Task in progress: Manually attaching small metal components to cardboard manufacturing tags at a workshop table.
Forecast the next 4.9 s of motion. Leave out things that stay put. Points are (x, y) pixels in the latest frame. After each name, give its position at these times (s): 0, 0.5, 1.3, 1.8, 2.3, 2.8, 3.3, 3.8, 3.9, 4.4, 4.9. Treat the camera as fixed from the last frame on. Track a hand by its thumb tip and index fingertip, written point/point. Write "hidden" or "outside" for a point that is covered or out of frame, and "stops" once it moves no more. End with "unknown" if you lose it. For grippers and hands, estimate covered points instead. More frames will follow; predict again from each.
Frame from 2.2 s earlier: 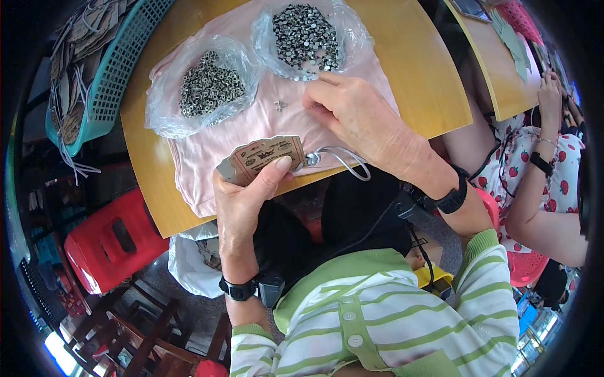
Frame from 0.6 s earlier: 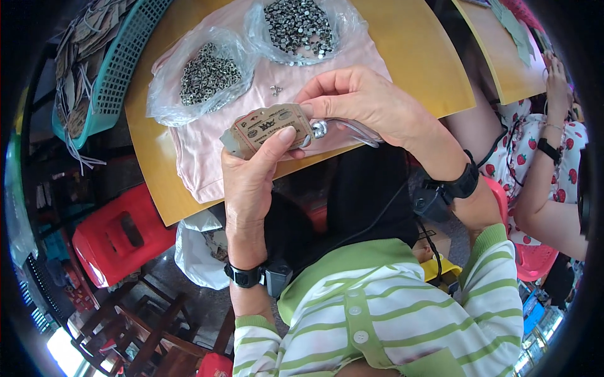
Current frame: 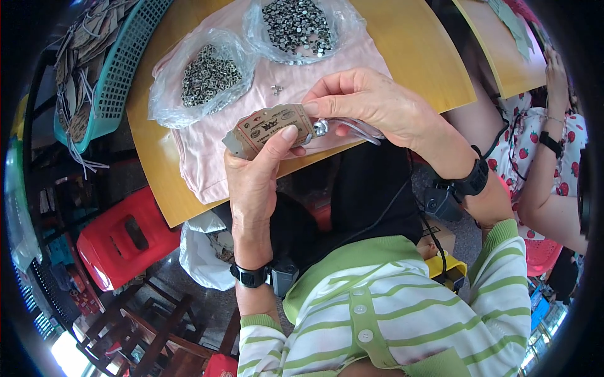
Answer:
brown printed cardboard tag with grey cord: (270, 129) (269, 130) (272, 128) (272, 135) (274, 134) (274, 135) (273, 135) (274, 136) (273, 134) (279, 132) (283, 134)
right hand: (307, 107)/(303, 113) (307, 111)/(301, 115) (311, 110)/(305, 114) (299, 87)/(304, 87) (278, 83)/(287, 82) (281, 80)/(286, 78) (297, 80)/(302, 74) (291, 79)/(291, 71) (291, 80)/(293, 74) (281, 104)/(282, 109) (288, 107)/(287, 114)

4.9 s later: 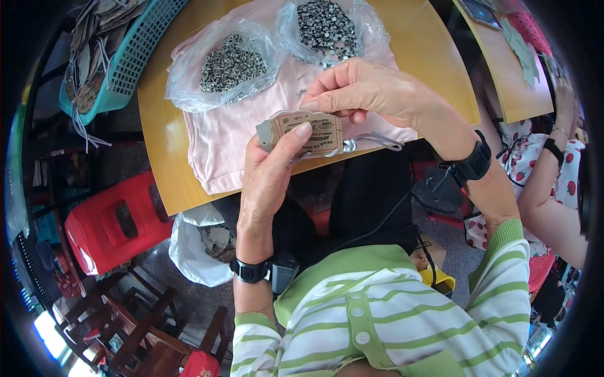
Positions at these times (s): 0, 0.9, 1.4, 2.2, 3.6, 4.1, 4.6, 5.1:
brown printed cardboard tag with grey cord: (301, 133) (303, 133) (307, 135) (307, 135) (309, 133) (312, 132) (319, 134) (321, 136)
right hand: (311, 107)/(307, 114) (321, 109)/(317, 112) (305, 81)/(311, 75) (317, 84)/(318, 78) (321, 83)/(320, 75) (318, 83)/(320, 77) (304, 106)/(306, 112) (306, 108)/(308, 113)

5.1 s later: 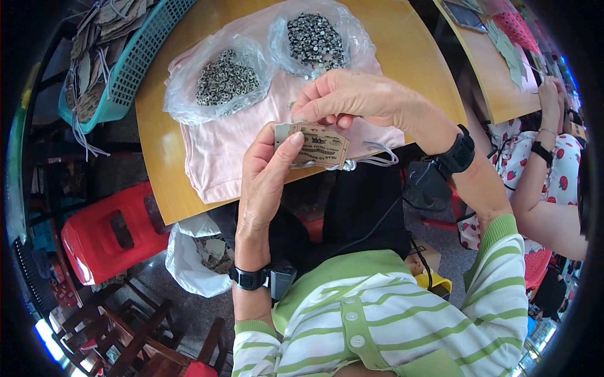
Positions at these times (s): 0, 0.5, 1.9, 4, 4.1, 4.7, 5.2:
brown printed cardboard tag with grey cord: (312, 145) (313, 144) (308, 129) (310, 124) stops
left hand: (296, 134)/(303, 133) (295, 133)/(302, 131) (300, 133)/(277, 132) (325, 167)/(336, 129) (325, 167)/(337, 129) (321, 167)/(338, 124) (314, 163)/(328, 125)
right hand: (297, 119)/(300, 124) (298, 109)/(307, 122) (363, 131)/(367, 137) (330, 66)/(335, 60) (329, 65)/(335, 59) (328, 58)/(331, 55) (351, 101)/(349, 96)

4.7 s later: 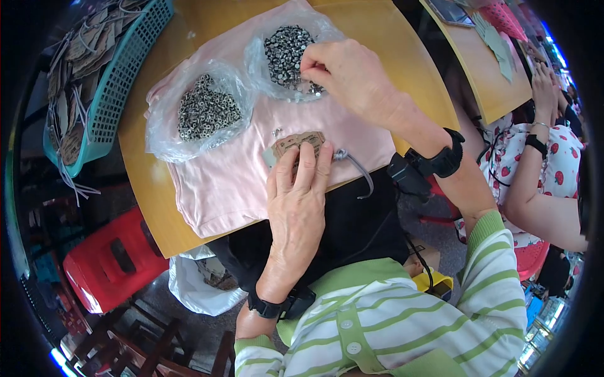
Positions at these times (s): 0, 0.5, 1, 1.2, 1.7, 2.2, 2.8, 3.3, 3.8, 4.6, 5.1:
small silver rivet cap: hidden (329, 120) (328, 118) (327, 120) (321, 141) stops
right hand: (310, 73)/(313, 69) (337, 118)/(334, 112) (336, 118)/(334, 111) (336, 119)/(336, 112) (331, 137)/(329, 131) (331, 139)/(328, 135) (329, 133)/(335, 130) (328, 139)/(337, 135) (323, 82)/(324, 77) (307, 85)/(309, 81) (307, 95)/(309, 88)

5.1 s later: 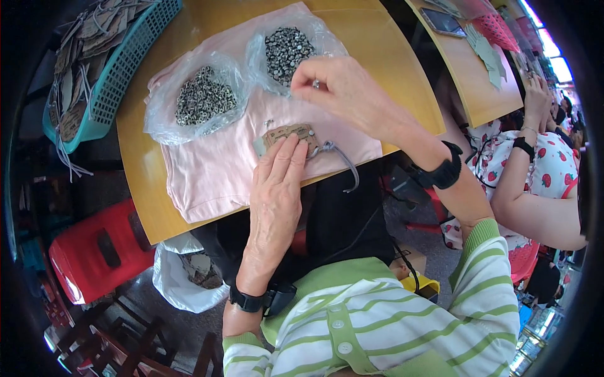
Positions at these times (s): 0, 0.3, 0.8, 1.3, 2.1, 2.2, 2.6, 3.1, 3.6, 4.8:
left hand: (290, 179)/(300, 143) (293, 178)/(303, 141) (295, 179)/(304, 143) (299, 179)/(305, 141) (302, 182)/(307, 143) (299, 183)/(306, 144) (293, 186)/(305, 145) (291, 178)/(303, 144) stops
right hand: (303, 92)/(305, 86) (300, 126)/(301, 123) (300, 126)/(300, 122) (297, 126)/(301, 120) (295, 127)/(301, 128) (297, 118)/(304, 119) (296, 83)/(297, 75) (301, 72)/(306, 70) (304, 84)/(306, 78) (315, 109)/(314, 107)

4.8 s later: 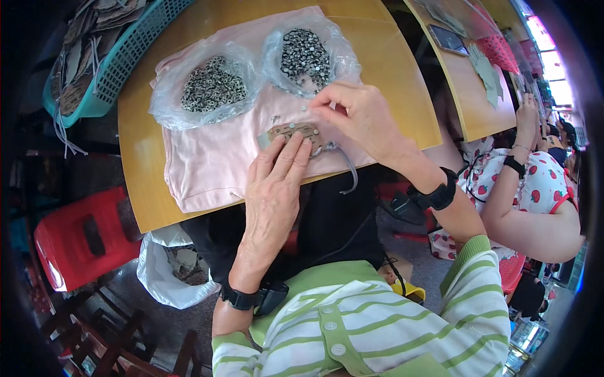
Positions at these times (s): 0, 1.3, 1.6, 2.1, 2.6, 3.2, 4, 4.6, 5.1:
brown printed cardboard tag with grey cord: (292, 139) (292, 139) (292, 139) (292, 139) (292, 139) (290, 145) (302, 186) (207, 258) (180, 277)
small silver rivet cap: (316, 132) hidden hidden hidden hidden (314, 133) (325, 168) hidden hidden
small silver rivet cap: (292, 125) hidden hidden hidden hidden (291, 126) (296, 162) hidden hidden
small silver rivet cap: (305, 107) (276, 135) (273, 135) hidden hidden (271, 141) hidden hidden hidden
left hand: (292, 177)/(305, 142) (297, 176)/(309, 144) (296, 178)/(308, 143) (301, 179)/(311, 146) (308, 180)/(317, 148) (283, 184)/(295, 155) (259, 181)/(274, 177) (187, 261)/(185, 253) (173, 284)/(177, 280)
right hand: (320, 110)/(320, 108) (286, 130)/(284, 126) (280, 129)/(286, 124) (284, 133)/(291, 129) (291, 140)/(299, 131) (325, 144)/(334, 134) (339, 194)/(339, 177) (244, 254)/(238, 242) (255, 252)/(250, 246)

